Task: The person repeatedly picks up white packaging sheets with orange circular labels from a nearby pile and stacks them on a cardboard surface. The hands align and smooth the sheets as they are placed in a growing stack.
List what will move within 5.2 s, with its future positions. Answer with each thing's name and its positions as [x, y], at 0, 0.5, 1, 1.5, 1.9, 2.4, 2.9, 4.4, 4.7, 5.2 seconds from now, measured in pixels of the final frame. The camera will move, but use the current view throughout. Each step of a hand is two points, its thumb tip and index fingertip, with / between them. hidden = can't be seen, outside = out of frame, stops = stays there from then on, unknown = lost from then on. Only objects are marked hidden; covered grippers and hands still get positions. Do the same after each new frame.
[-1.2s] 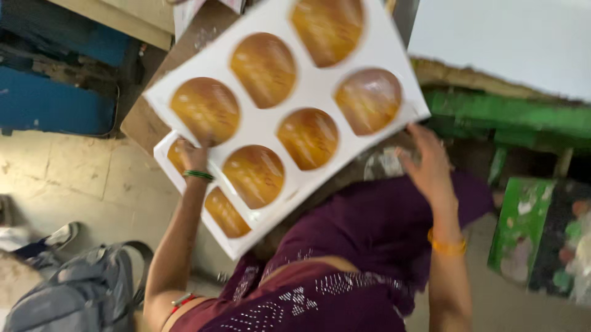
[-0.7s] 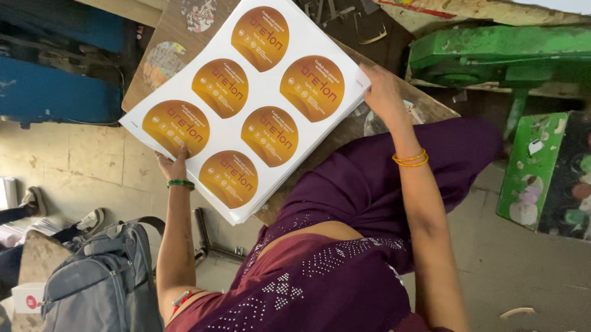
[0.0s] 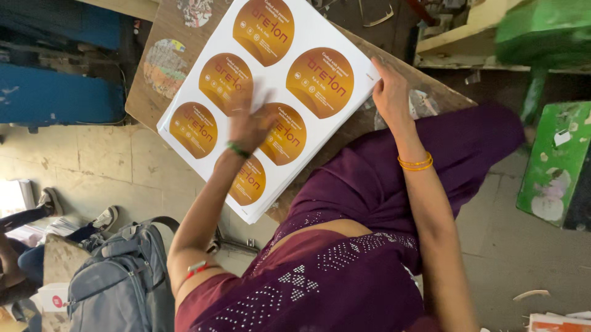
white sheet with six orange round labels: hidden hidden hidden outside outside [339, 53] [254, 111] stops
left hand: [275, 120]/[267, 103] [348, 133]/[356, 99] [344, 137]/[353, 110] [348, 146]/[353, 116] [351, 144]/[347, 105] [235, 87]/[204, 73] [177, 145]/[146, 141] [333, 116]/[328, 79] [324, 140]/[325, 106] [332, 151]/[338, 117]
right hand: [381, 81]/[375, 58] [392, 87]/[385, 68] [387, 93]/[379, 70] outside outside [394, 109]/[400, 76] [379, 83]/[378, 53] [386, 91]/[384, 72] [397, 86]/[397, 70] outside

